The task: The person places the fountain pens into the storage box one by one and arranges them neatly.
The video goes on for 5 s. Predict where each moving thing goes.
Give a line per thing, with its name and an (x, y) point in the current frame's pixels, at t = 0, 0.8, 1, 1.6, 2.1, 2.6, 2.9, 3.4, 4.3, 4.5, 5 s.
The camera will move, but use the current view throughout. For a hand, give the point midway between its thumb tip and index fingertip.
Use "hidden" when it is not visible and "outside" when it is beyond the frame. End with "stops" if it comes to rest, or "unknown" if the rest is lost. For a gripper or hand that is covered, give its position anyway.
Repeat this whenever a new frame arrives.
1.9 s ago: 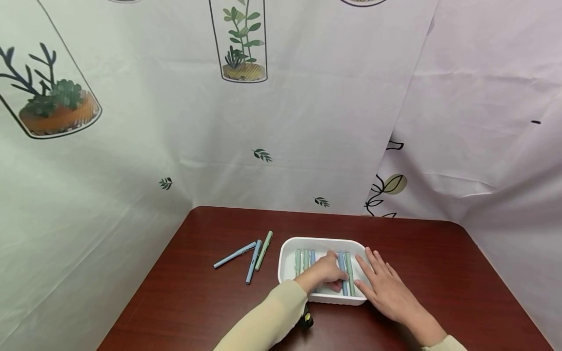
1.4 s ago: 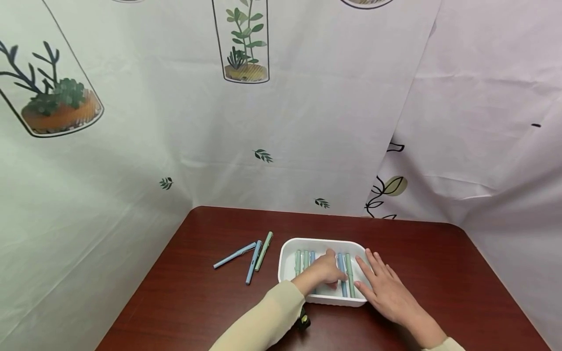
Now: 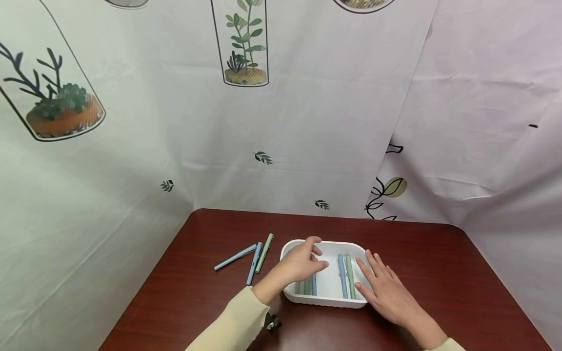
left hand: (322, 256) (297, 252) (286, 250) (259, 247) (246, 248) (238, 250) unknown

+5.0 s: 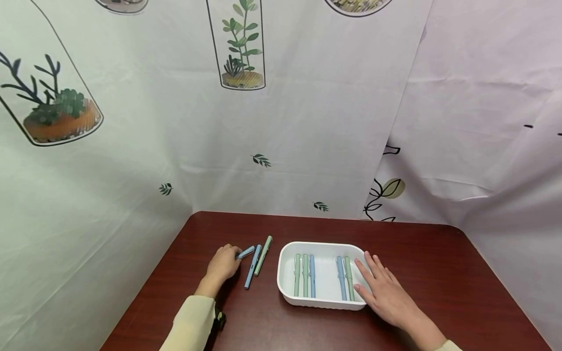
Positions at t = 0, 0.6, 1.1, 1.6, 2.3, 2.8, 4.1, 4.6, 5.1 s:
light blue fountain pen: (241, 255) (236, 253) (237, 254) (250, 257) (264, 260) (272, 259) (300, 259) (307, 263) (313, 267)
left hand: (234, 260) (230, 255) (234, 249) (249, 251) (266, 252) (275, 253) (299, 252) (307, 254) (312, 259)

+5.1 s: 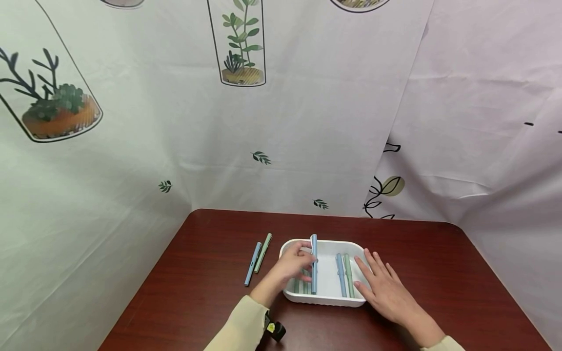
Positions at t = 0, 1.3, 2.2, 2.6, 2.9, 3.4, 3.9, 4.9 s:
light blue fountain pen: (314, 264) (328, 271) (332, 272) stops
left hand: (312, 256) (327, 266) (329, 271) (332, 275) (329, 271) (323, 267) (324, 266) (293, 239)

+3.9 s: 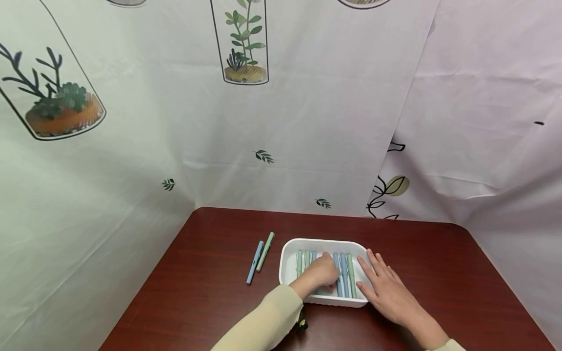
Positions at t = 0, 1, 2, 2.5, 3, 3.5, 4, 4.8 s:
left hand: (327, 266) (295, 239) (255, 241) (249, 249) (249, 258) (251, 264) (244, 261) (252, 258)

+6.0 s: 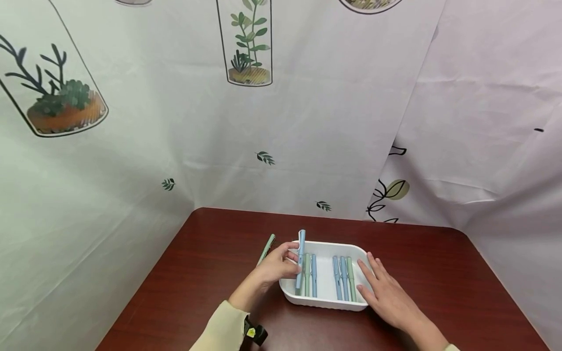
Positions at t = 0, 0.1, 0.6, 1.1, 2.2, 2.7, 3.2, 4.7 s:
light blue fountain pen: (300, 258) (303, 259) (313, 262) (320, 266) (328, 273) (329, 276) stops
left hand: (297, 262) (300, 262) (310, 267) (318, 270) (327, 279) (328, 281) (329, 283) (309, 259)

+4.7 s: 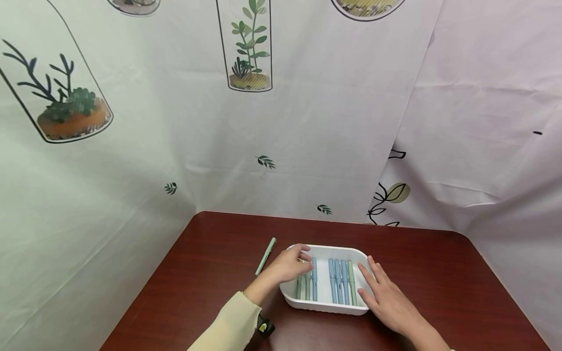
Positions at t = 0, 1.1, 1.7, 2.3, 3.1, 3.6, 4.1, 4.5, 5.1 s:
light green fountain pen: (265, 256) (265, 256) (265, 256) (266, 254) (266, 254) (265, 254) (264, 252) (266, 251) (273, 245)
left hand: (309, 261) (270, 244) (264, 250) (265, 254) (262, 257) (258, 262) (259, 253) (263, 254) (271, 248)

